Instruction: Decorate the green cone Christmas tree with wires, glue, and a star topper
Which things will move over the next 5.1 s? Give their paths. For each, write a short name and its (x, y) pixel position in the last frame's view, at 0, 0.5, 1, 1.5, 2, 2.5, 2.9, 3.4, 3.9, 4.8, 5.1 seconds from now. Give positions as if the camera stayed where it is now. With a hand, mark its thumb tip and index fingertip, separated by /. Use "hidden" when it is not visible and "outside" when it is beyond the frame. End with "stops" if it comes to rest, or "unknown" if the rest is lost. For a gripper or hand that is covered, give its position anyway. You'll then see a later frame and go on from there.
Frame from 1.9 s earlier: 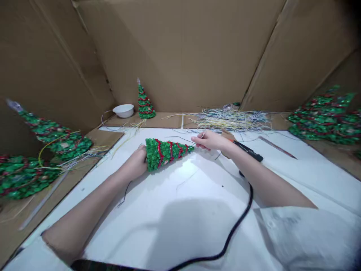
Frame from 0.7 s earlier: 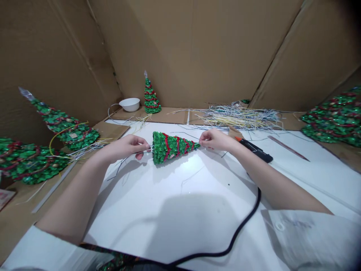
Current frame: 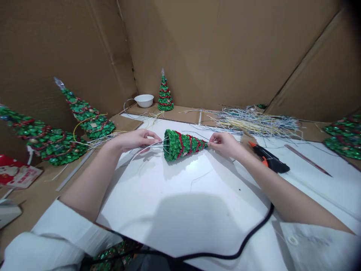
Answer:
left hand: (162, 143)/(161, 145) (155, 140)/(145, 149) (145, 146)/(142, 149) (145, 149)/(144, 150) (147, 146)/(148, 144) (142, 136)/(141, 138) (136, 125)/(133, 130) (142, 118)/(134, 128) (153, 126)/(154, 119) (150, 120)/(147, 123) (152, 122)/(149, 123)
right hand: (209, 144)/(210, 146) (208, 145)/(209, 147) (209, 145)/(210, 146) (209, 145)/(210, 147) (212, 145)/(210, 146) (210, 146)/(207, 146) (208, 144)/(206, 145) (214, 145)/(211, 147) (216, 145)/(213, 146) (210, 144)/(209, 148) (209, 143)/(210, 148)

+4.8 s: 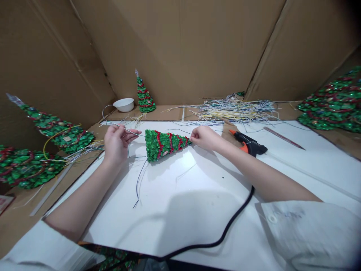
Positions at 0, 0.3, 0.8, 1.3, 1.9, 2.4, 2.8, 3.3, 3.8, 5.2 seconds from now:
green cone Christmas tree with red garland and wires: (163, 144) (163, 144) (163, 144) (162, 144) (162, 145) (162, 144) (160, 144) (155, 144) stops
left hand: (126, 125)/(123, 128) (127, 126)/(124, 128) (129, 127)/(127, 128) (131, 126)/(134, 130) (139, 134)/(143, 136) (143, 136)/(145, 135) (138, 132)/(142, 133) (134, 129)/(139, 131) (136, 131)/(140, 131) (133, 133)/(139, 132)

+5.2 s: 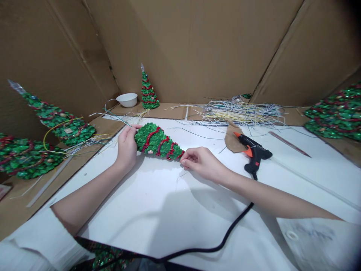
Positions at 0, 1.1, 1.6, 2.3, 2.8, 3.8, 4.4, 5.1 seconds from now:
green cone Christmas tree with red garland and wires: (156, 143) hidden (157, 143) (157, 143) (156, 142) (159, 143) (163, 145) (165, 146)
black and orange hot glue gun: (255, 149) (255, 149) (255, 149) (255, 149) (260, 151) (280, 146) (242, 144) (229, 162)
small clear star topper: hidden hidden (195, 162) (195, 161) (194, 161) (198, 159) (200, 147) (202, 144)
right hand: (183, 163)/(181, 166) (219, 151)/(214, 148) (256, 170)/(256, 165) (256, 169)/(256, 166) (254, 170)/(253, 163) (267, 157)/(271, 154) (230, 159)/(234, 155) (223, 174)/(220, 172)

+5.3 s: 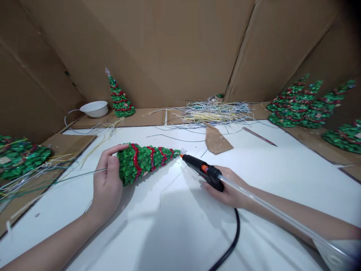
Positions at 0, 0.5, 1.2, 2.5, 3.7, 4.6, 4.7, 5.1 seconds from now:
green cone Christmas tree with red garland and wires: (143, 160) (144, 161) (151, 155) (157, 145) stops
black and orange hot glue gun: (206, 172) (201, 170) (195, 170) (204, 149) stops
left hand: (115, 154)/(128, 149) (119, 157)/(130, 149) (135, 157)/(136, 146) (144, 144)/(146, 136) (148, 146)/(148, 135) stops
right hand: (206, 182)/(211, 185) (201, 182)/(205, 181) (201, 180)/(202, 176) (203, 160)/(205, 160) (202, 160)/(210, 160) (202, 159)/(207, 160) stops

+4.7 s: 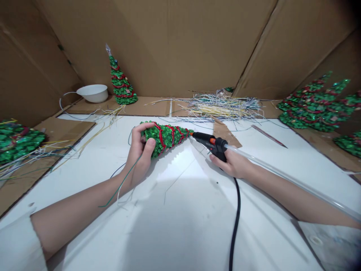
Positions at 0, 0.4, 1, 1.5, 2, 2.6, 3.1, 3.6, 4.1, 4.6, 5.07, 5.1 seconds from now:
green cone Christmas tree with red garland and wires: (164, 137) (164, 137) (164, 137) (164, 137) (165, 138) (163, 137) (163, 137) (163, 137) (164, 138) (167, 133) (172, 127) (172, 127)
black and orange hot glue gun: (214, 145) (215, 144) (214, 145) (214, 144) (221, 142) (219, 145) (218, 144) (217, 142) (228, 133) (240, 126) (240, 134) (240, 134)
small clear star topper: hidden hidden hidden hidden (197, 132) hidden hidden hidden (196, 132) (199, 130) (205, 131) (205, 131)
left hand: (154, 138)/(154, 125) (153, 139)/(153, 126) (154, 138)/(153, 127) (153, 139)/(153, 126) (153, 139)/(152, 126) (153, 139)/(153, 126) (154, 139)/(154, 126) (154, 139)/(154, 126) (154, 139)/(153, 126) (155, 132)/(154, 123) (157, 116)/(161, 111) (157, 117)/(161, 111)
right hand: (210, 156)/(213, 156) (210, 156)/(214, 156) (210, 156)/(211, 153) (210, 156)/(214, 156) (218, 154)/(217, 155) (213, 158)/(216, 160) (212, 155)/(220, 160) (212, 154)/(219, 158) (222, 137)/(218, 143) (231, 130)/(235, 139) (232, 136)/(242, 148) (232, 137)/(244, 148)

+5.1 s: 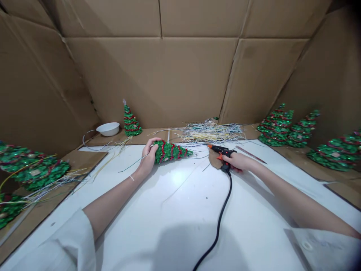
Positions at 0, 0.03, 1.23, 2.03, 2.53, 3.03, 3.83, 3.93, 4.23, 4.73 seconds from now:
left hand: (158, 145)/(161, 141) (158, 145)/(161, 141) (156, 145)/(155, 145) stops
right hand: (219, 157)/(229, 166) (220, 157)/(230, 166) (191, 162)/(189, 156) (191, 160)/(188, 156) (191, 159)/(188, 156) (191, 159)/(187, 158) (190, 160)/(189, 160) (190, 160)/(189, 160) (190, 161)/(190, 160) (190, 165)/(189, 159)

